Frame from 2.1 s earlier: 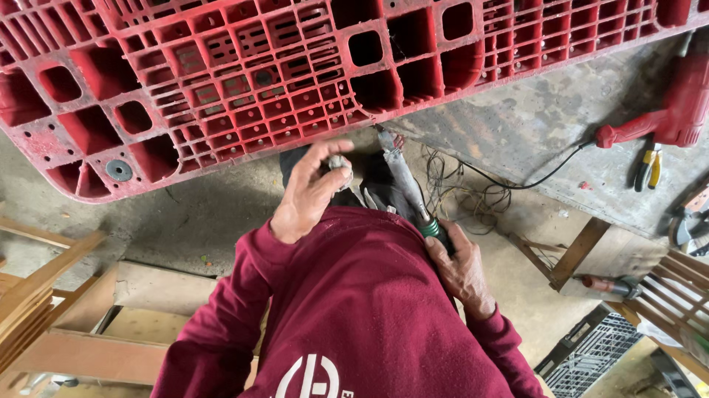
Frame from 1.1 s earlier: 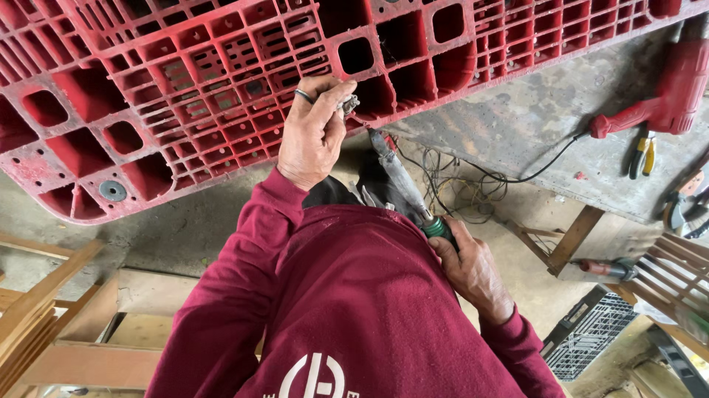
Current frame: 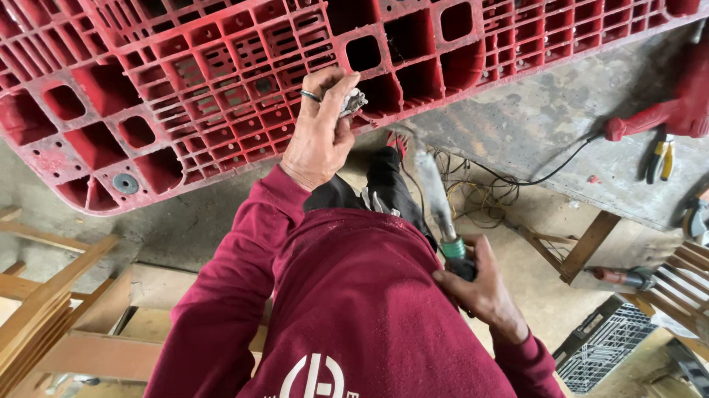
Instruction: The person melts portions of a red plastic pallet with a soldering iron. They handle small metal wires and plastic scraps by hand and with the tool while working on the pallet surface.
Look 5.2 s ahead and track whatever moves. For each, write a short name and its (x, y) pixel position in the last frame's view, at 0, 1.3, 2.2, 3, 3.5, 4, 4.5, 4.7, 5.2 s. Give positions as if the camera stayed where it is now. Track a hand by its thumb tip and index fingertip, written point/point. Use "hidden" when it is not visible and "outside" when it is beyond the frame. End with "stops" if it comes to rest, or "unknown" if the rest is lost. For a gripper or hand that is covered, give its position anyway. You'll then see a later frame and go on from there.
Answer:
soldering iron with green and black handle: (445, 227) (425, 203) (418, 211) (419, 211) (420, 208) (418, 212) (428, 205) (450, 204) (448, 205)
small metal blade with gray cloth-wrapped handle: (352, 102) (336, 102) (336, 102) (332, 101) (331, 92) (332, 81) (335, 99) (371, 125) (345, 74)
left hand: (337, 122)/(356, 75) (316, 118)/(330, 83) (316, 115)/(330, 83) (312, 108)/(325, 78) (314, 113)/(331, 86) (319, 105)/(328, 64) (334, 111)/(327, 79) (368, 127)/(375, 109) (339, 58)/(342, 57)
right hand: (436, 274)/(456, 243) (448, 240)/(434, 217) (438, 248)/(426, 226) (442, 248)/(428, 228) (436, 242)/(424, 249) (438, 248)/(421, 233) (444, 242)/(438, 218) (453, 249)/(456, 216) (444, 259)/(464, 214)

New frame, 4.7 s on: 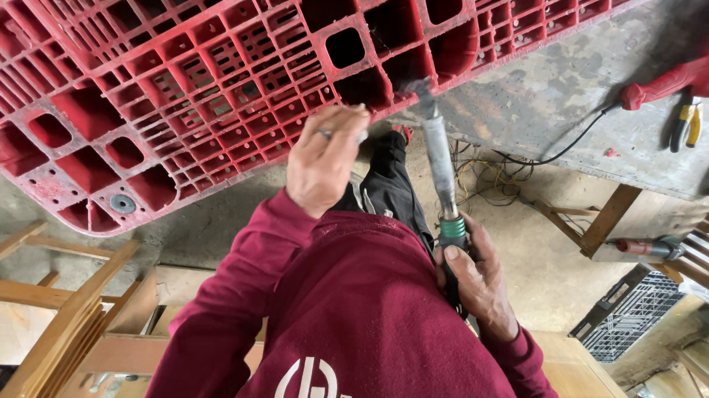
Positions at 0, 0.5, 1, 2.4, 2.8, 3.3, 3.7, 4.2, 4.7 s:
soldering iron with green and black handle: (446, 203) (444, 205) (465, 184) (454, 137) (450, 135) (462, 129) (471, 125) (464, 123) (458, 139)
small metal blade with gray cloth-wrapped handle: (359, 130) (324, 84) (304, 34) (289, 55) (285, 62) (279, 73) stops
left hand: (356, 132)/(361, 114) (317, 68)/(319, 68) (312, 31)/(295, 2) (299, 48)/(275, 26) (293, 59)/(270, 35) (283, 73)/(256, 49) (283, 73)/(255, 50) (284, 72)/(252, 47) (285, 76)/(256, 52)
right hand: (450, 250)/(454, 215) (442, 261)/(461, 213) (487, 237)/(495, 191) (507, 154)/(485, 126) (502, 148)/(472, 121) (519, 141)/(491, 116) (528, 130)/(510, 112) (509, 129)/(481, 110) (502, 156)/(477, 128)

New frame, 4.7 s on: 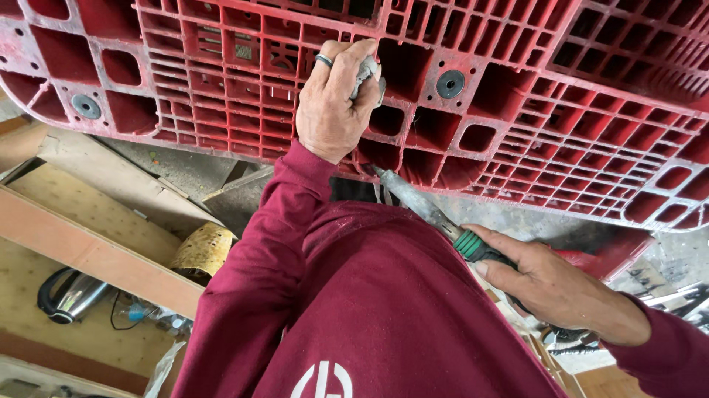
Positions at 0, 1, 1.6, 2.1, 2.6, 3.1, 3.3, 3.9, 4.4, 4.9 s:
soldering iron with green and black handle: (450, 229) (460, 223) (458, 223) (457, 223) (470, 212) (432, 179) (414, 174) (406, 170) stops
small metal blade with gray cloth-wrapped handle: (369, 73) (370, 73) (367, 70) (365, 72) (362, 68) (354, 66) (353, 63) (357, 62) stops
left hand: (368, 77)/(370, 41) (372, 74)/(371, 40) (368, 73)/(366, 37) (367, 74)/(366, 41) (363, 68)/(362, 37) stops
right hand: (479, 267)/(465, 229) (491, 257)/(479, 223) (493, 257)/(473, 221) (486, 265)/(477, 228) (527, 259)/(503, 197) (517, 210)/(455, 169) (506, 210)/(435, 164) (485, 209)/(425, 166) (481, 204)/(429, 171) (485, 219)/(432, 169)

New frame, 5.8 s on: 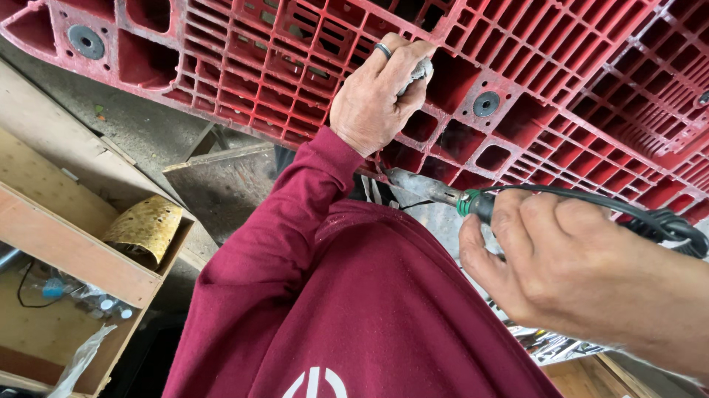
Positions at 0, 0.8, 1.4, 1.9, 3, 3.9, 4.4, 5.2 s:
soldering iron with green and black handle: (452, 197) (460, 195) (450, 194) (450, 201) (450, 209) (399, 282) (386, 270) (387, 277)
small metal blade with gray cloth-wrapped handle: (421, 72) (414, 74) (419, 73) (421, 77) (421, 81) (446, 104) (383, 124) (410, 166)
left hand: (420, 79)/(430, 47) (420, 78)/(426, 45) (422, 80)/(430, 47) (423, 84)/(433, 51) (422, 87)/(435, 51) (452, 99)/(476, 74) (379, 138)/(406, 93) (392, 185)/(421, 180)
right hand: (520, 237)/(484, 207) (518, 265)/(495, 192) (529, 236)/(494, 199) (521, 254)/(480, 215) (516, 256)/(489, 222) (381, 321)/(384, 297) (389, 310)/(364, 293) (384, 314)/(358, 314)

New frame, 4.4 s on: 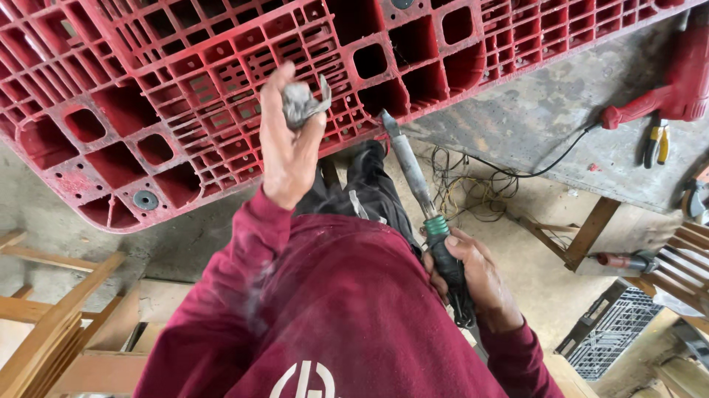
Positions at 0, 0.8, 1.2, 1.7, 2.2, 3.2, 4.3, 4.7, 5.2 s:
soldering iron with green and black handle: (428, 206) (437, 210) (441, 206) (441, 208) (444, 200) (432, 215) (410, 196) (409, 204) (413, 212)
small metal blade with gray cloth-wrapped handle: (304, 103) (362, 109) (365, 102) (361, 118) (363, 114) (354, 115) (349, 154) (341, 176) (335, 103)
left hand: (315, 114)/(291, 67) (369, 136)/(376, 112) (377, 135)/(385, 105) (369, 124)/(356, 96) (371, 119)/(360, 84) (350, 122)/(346, 115) (339, 146)/(342, 143) (342, 166)/(340, 162) (338, 102)/(331, 88)
right hand: (453, 238)/(427, 238) (456, 244)/(437, 259) (460, 235)/(441, 260) (465, 240)/(446, 256) (463, 227)/(442, 233) (439, 255)/(438, 233) (408, 221)/(414, 205) (409, 225)/(415, 209) (412, 230)/(420, 215)

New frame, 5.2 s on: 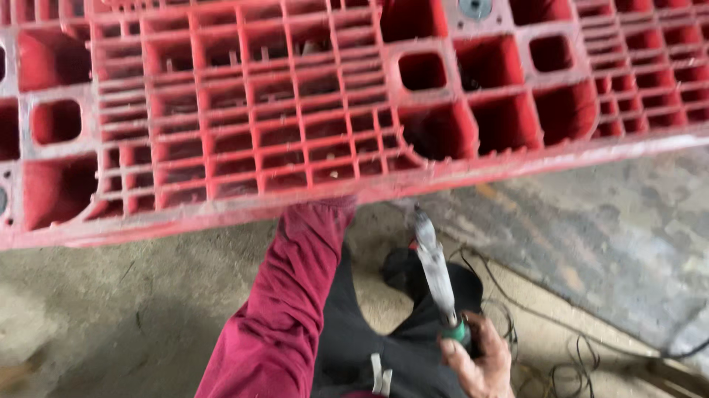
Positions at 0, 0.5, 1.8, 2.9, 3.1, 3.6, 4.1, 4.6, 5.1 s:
soldering iron with green and black handle: (446, 307) (511, 170) (445, 264) (450, 253) (450, 255) (441, 255) (449, 263) (450, 261) (443, 261)
small metal blade with gray cloth-wrapped handle: (354, 95) outside hidden hidden hidden hidden hidden hidden hidden
left hand: (356, 110)/(351, 86) (359, 112)/(357, 84) (349, 185)/(349, 171) (377, 183)/(368, 155) (382, 164)/(375, 133) (357, 176)/(351, 144) (368, 187)/(358, 154) stops
right hand: (445, 337)/(456, 314) (481, 233)/(499, 207) (456, 297)/(462, 276) (458, 281)/(467, 266) (458, 283)/(466, 268) (450, 279)/(458, 264) (461, 287)/(468, 279) (461, 283)/(469, 275) (453, 282)/(458, 265)

